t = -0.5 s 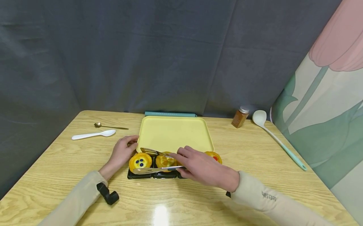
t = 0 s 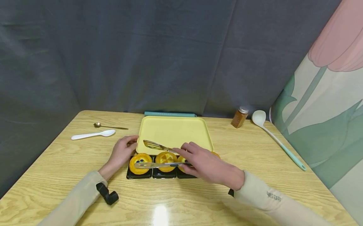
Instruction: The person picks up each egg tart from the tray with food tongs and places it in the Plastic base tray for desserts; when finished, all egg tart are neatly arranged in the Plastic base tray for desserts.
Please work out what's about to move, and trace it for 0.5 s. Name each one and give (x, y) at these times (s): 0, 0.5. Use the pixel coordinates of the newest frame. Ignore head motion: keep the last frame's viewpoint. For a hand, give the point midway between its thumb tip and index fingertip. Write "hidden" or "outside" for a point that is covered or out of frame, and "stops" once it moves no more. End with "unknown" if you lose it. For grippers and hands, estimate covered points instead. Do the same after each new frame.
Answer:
metal food tongs: (168, 158) (196, 145)
right hand: (181, 158) (211, 151)

